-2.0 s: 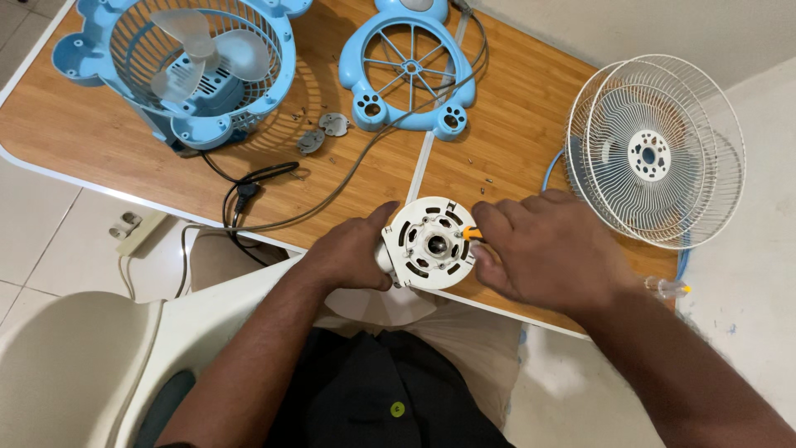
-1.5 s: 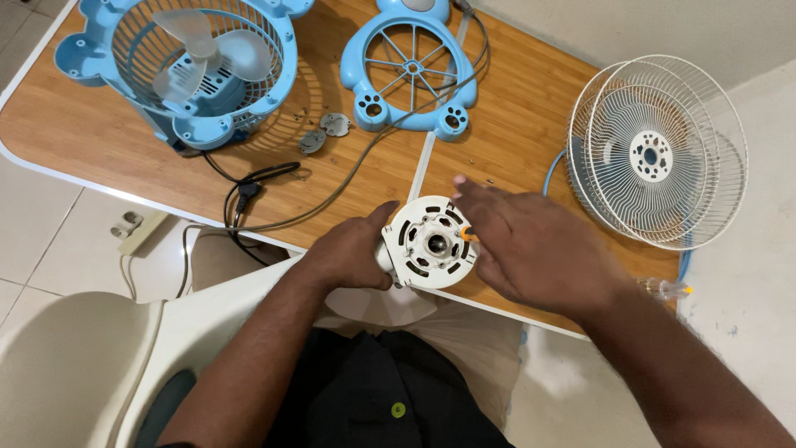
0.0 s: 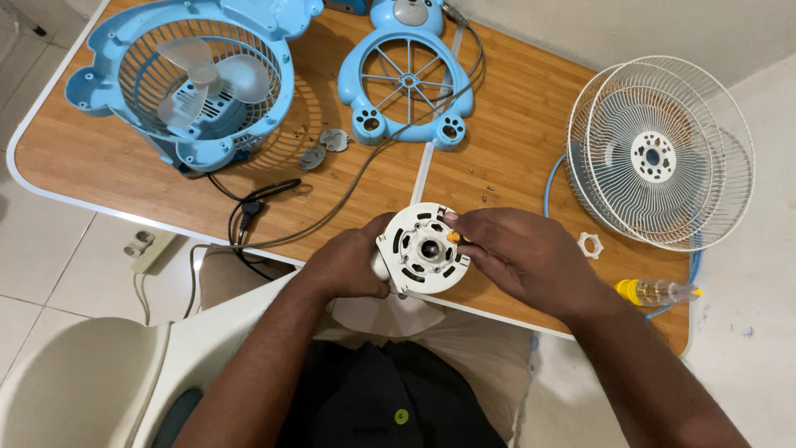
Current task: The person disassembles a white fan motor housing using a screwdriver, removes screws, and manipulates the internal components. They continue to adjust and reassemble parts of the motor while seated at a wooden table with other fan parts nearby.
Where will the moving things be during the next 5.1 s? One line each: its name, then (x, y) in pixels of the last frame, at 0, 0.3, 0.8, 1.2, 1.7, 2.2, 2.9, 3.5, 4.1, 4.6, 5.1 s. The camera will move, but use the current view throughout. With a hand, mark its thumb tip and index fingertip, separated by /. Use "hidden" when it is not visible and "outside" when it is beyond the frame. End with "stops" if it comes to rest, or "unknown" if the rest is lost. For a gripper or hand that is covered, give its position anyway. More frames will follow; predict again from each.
white fan motor housing with stand: (423, 248) (423, 249) (423, 248) (423, 248) (421, 247) (423, 248) (424, 251) (423, 239) (416, 230) (407, 213) (403, 211)
orange and black screwdriver: (458, 236) (456, 238) (461, 236) (464, 236) (463, 234) (461, 232) (461, 239) (473, 243) (466, 244) (458, 237) (454, 239)
left hand: (382, 297)/(397, 218) (382, 295)/(396, 219) (385, 297)/(397, 218) (385, 294)/(400, 217) (384, 294)/(399, 217) (387, 294)/(401, 218) (387, 295)/(401, 218) (387, 279)/(400, 207) (373, 266)/(387, 187) (377, 243)/(392, 178) (373, 235)/(395, 180)
right hand: (459, 255)/(448, 220) (461, 251)/(444, 222) (454, 256)/(443, 212) (458, 251)/(454, 205) (453, 258)/(440, 225) (460, 245)/(448, 195) (464, 246)/(444, 208) (479, 265)/(476, 235) (473, 272)/(479, 248) (457, 259)/(466, 240) (454, 259)/(460, 241)

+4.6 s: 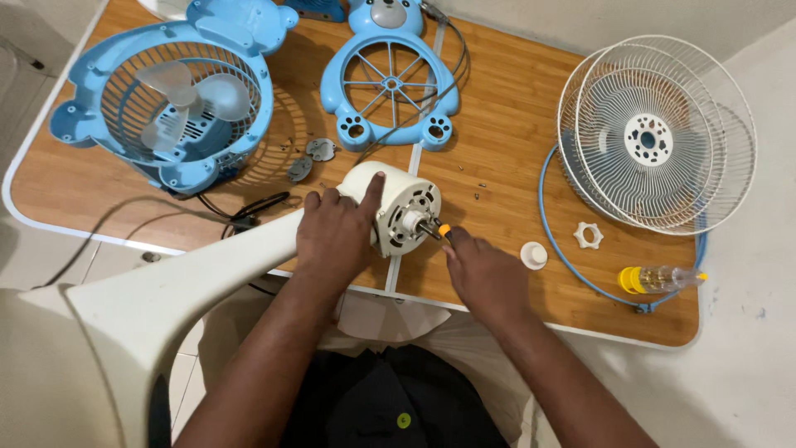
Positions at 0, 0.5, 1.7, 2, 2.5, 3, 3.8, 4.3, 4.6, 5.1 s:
white fan motor housing with stand: (393, 210) (390, 208) (392, 209) (390, 207) (394, 210) (390, 210) (411, 223) (407, 224) (410, 228) (415, 232)
orange and black screwdriver: (445, 230) (443, 233) (443, 236) (442, 236) (446, 237) (440, 242) (471, 236) stops
left hand: (366, 243)/(375, 177) (362, 235)/(379, 179) (362, 234)/(383, 179) (364, 232)/(384, 178) (359, 237)/(381, 182) (360, 235)/(382, 183) (372, 278)/(383, 193) (380, 273)/(376, 191) stops
right hand: (446, 252)/(453, 232) (444, 253)/(449, 234) (454, 259)/(455, 243) (438, 238)/(441, 250) (445, 252)/(455, 240) (440, 240)/(435, 255) (469, 241)/(476, 232) (482, 216)/(485, 209) (482, 199)/(482, 192) (479, 186)/(482, 183)

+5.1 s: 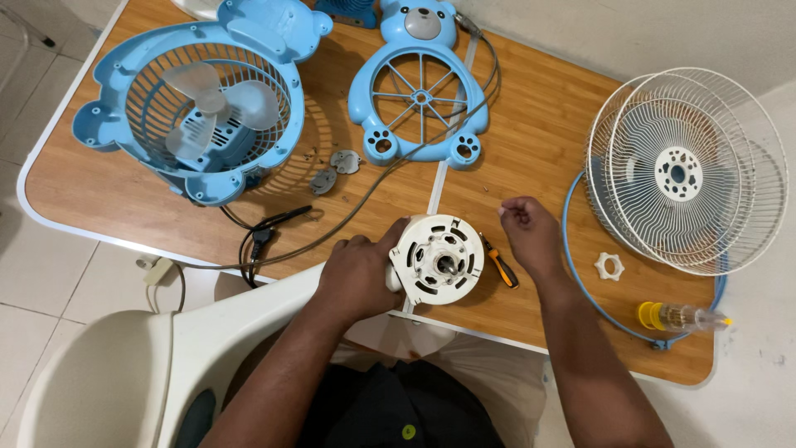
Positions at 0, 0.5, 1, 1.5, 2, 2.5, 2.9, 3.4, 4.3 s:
orange and black screwdriver: (496, 259) (496, 259) (496, 259) (496, 259) (496, 259) (496, 259) (497, 261) (487, 259) (474, 261)
small metal screw: (502, 209) (435, 239) (433, 238) (437, 236) (438, 231) (449, 235) stops
right hand: (502, 211)/(504, 207) (446, 248)/(440, 236) (444, 244)/(438, 234) (444, 242)/(441, 234) (441, 231)/(448, 224) (499, 209)/(498, 203) (501, 276)/(503, 255) (509, 282)/(498, 253) (497, 285)/(479, 256)

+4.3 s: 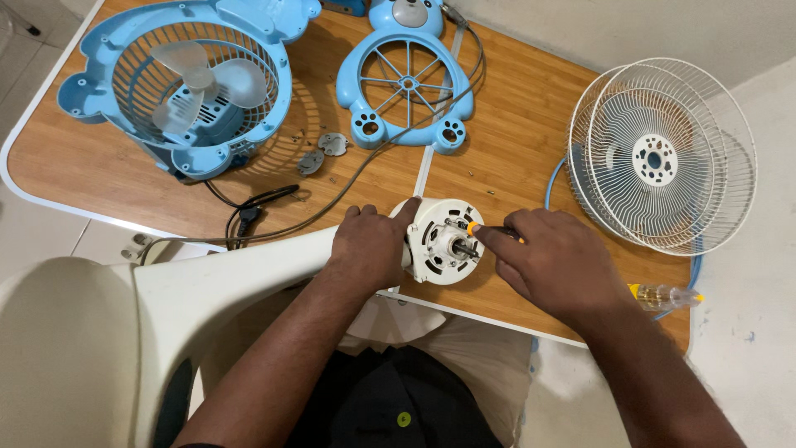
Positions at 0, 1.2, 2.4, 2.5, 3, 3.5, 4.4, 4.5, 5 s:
right hand: (498, 262)/(481, 233) (474, 244)/(486, 216) (465, 230)/(500, 220) (476, 230)/(510, 221) (469, 238)/(485, 214) (481, 232)/(517, 225) (468, 241)/(487, 217) (474, 233)/(512, 223) (474, 233)/(504, 209)

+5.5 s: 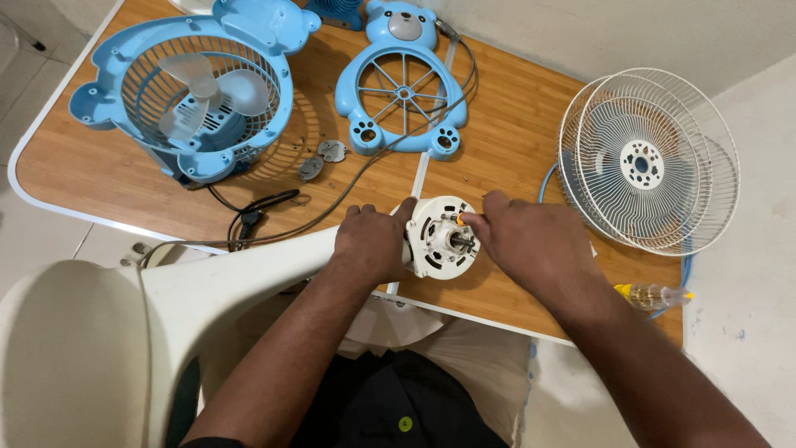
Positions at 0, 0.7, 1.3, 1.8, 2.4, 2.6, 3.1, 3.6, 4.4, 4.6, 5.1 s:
orange and black screwdriver: (464, 219) (471, 222) (465, 223) (469, 228) (481, 228) (478, 228) (478, 228) (478, 233) (473, 234) (471, 234) (507, 234)
small metal screw: (445, 217) (448, 216) (449, 220) (448, 221) (449, 220) (450, 221) (451, 221) (452, 224) (455, 231) (456, 230) hidden
right hand: (470, 224)/(505, 222) (469, 240)/(491, 221) (472, 242)/(479, 224) (467, 247)/(493, 234) (479, 245)/(504, 232) (481, 245)/(496, 233) (471, 243)/(488, 233) (473, 248)/(490, 246) (474, 246)/(482, 249) (465, 233)/(482, 253) (502, 241)/(504, 240)

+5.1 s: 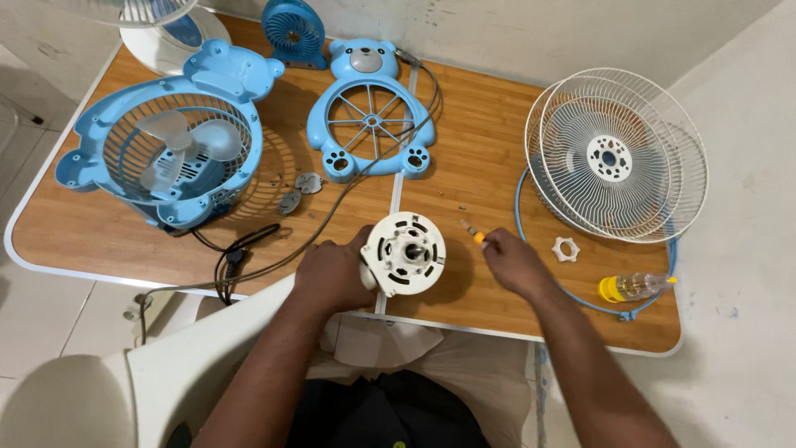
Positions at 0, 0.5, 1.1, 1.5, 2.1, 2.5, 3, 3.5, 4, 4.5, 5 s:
white fan motor housing with stand: (404, 253) (393, 253) (381, 242) (383, 241) (384, 241) (390, 246) (393, 249) (396, 250) stops
orange and black screwdriver: (480, 238) (454, 231) stops
small metal screw: (463, 209) (463, 209) (463, 204) (463, 199) (433, 265) (407, 269) (393, 264) (397, 266) (401, 268) stops
left hand: (376, 295)/(374, 227) (366, 303)/(358, 230) (348, 292)/(337, 212) (350, 287)/(339, 206) (355, 291)/(338, 209) (361, 294)/(345, 212) (360, 294)/(347, 215) (363, 295)/(351, 217) (366, 297)/(353, 218) stops
right hand: (483, 245)/(487, 244) (451, 239)/(460, 228) (466, 207)/(466, 204) (464, 199)/(466, 199) (439, 270)/(436, 268) (414, 279)/(419, 272) (407, 276)/(410, 270) (417, 280)/(421, 274) (415, 282)/(413, 273) (423, 281)/(418, 271) (420, 277)/(422, 270)

